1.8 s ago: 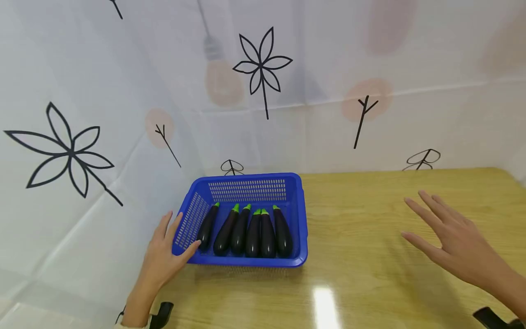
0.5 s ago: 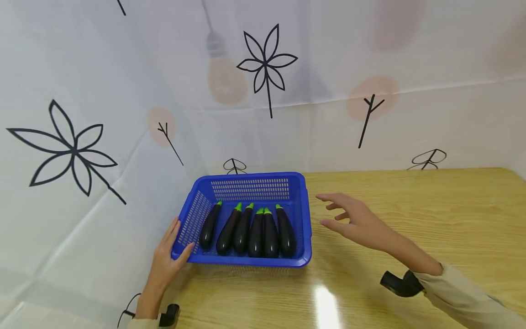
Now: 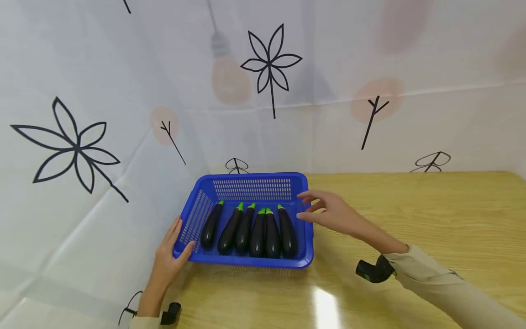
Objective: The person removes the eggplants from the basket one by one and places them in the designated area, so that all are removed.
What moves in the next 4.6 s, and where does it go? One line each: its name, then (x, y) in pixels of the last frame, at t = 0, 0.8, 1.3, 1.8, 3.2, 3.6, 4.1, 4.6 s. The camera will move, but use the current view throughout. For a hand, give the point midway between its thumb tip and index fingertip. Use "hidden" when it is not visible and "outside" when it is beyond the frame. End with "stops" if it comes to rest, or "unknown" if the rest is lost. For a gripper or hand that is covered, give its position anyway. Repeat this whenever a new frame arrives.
dark purple eggplant with green stem: (288, 232) (288, 232) (287, 236) (278, 234) (290, 209) (300, 201) (310, 195) (318, 193)
right hand: (306, 206) (286, 212) (283, 217) (282, 212) (297, 195) (307, 187) (317, 181) (325, 180)

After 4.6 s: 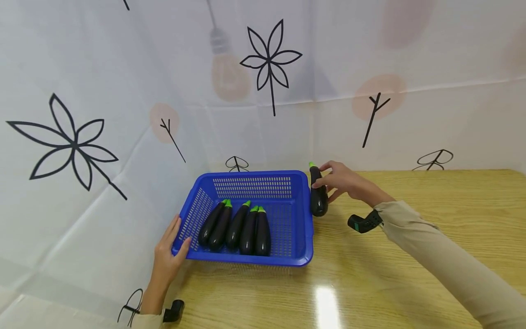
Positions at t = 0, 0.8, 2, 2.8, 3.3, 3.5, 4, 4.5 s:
dark purple eggplant with green stem: (318, 191) (325, 195) stops
right hand: (325, 178) (332, 182) (336, 186) (337, 178) (334, 172) (330, 170) (315, 172) (296, 184)

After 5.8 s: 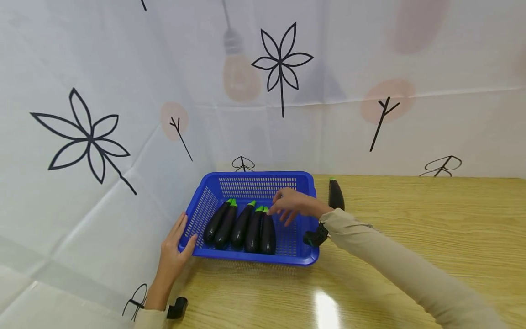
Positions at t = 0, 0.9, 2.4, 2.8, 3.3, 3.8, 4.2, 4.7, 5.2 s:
dark purple eggplant with green stem: (268, 232) (269, 233) (271, 220) (276, 216) (284, 210) (288, 207) (292, 206) (298, 205) (303, 202)
right hand: (278, 209) (272, 224) (276, 213) (279, 203) (287, 195) (291, 191) (296, 189) (302, 188) (308, 187)

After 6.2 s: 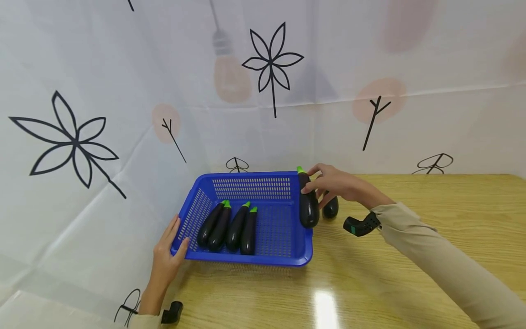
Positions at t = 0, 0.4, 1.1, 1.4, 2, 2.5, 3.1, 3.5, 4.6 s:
dark purple eggplant with green stem: (307, 199) (313, 199) (322, 198) (326, 199) (331, 199) (334, 198) (337, 198) (340, 199) (345, 199)
right hand: (313, 183) (318, 182) (328, 183) (332, 184) (339, 184) (342, 184) (344, 185) (348, 186) (354, 188)

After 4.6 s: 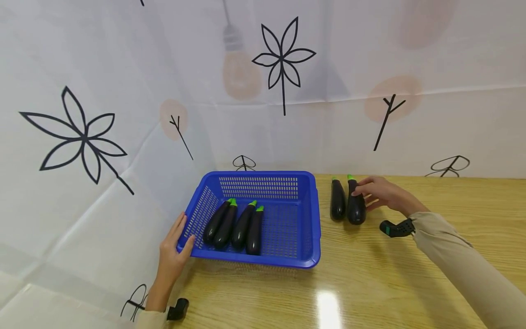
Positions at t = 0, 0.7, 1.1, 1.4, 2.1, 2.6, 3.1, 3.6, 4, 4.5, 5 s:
right hand: (364, 189) (367, 189) (367, 189) (367, 189) (366, 189) (368, 188) (370, 185) (369, 177) (358, 173) (342, 172) (330, 174)

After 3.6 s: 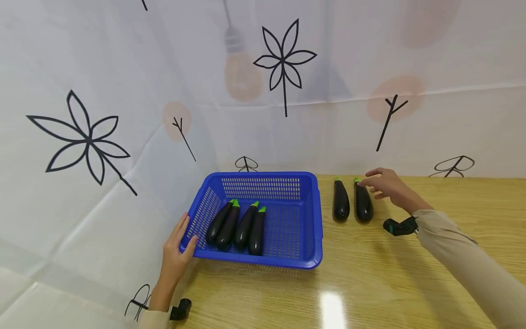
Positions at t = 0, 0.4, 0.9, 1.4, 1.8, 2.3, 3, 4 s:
right hand: (371, 178) (360, 174) (343, 173) (331, 175) (321, 179) (308, 187) (291, 199) (272, 212)

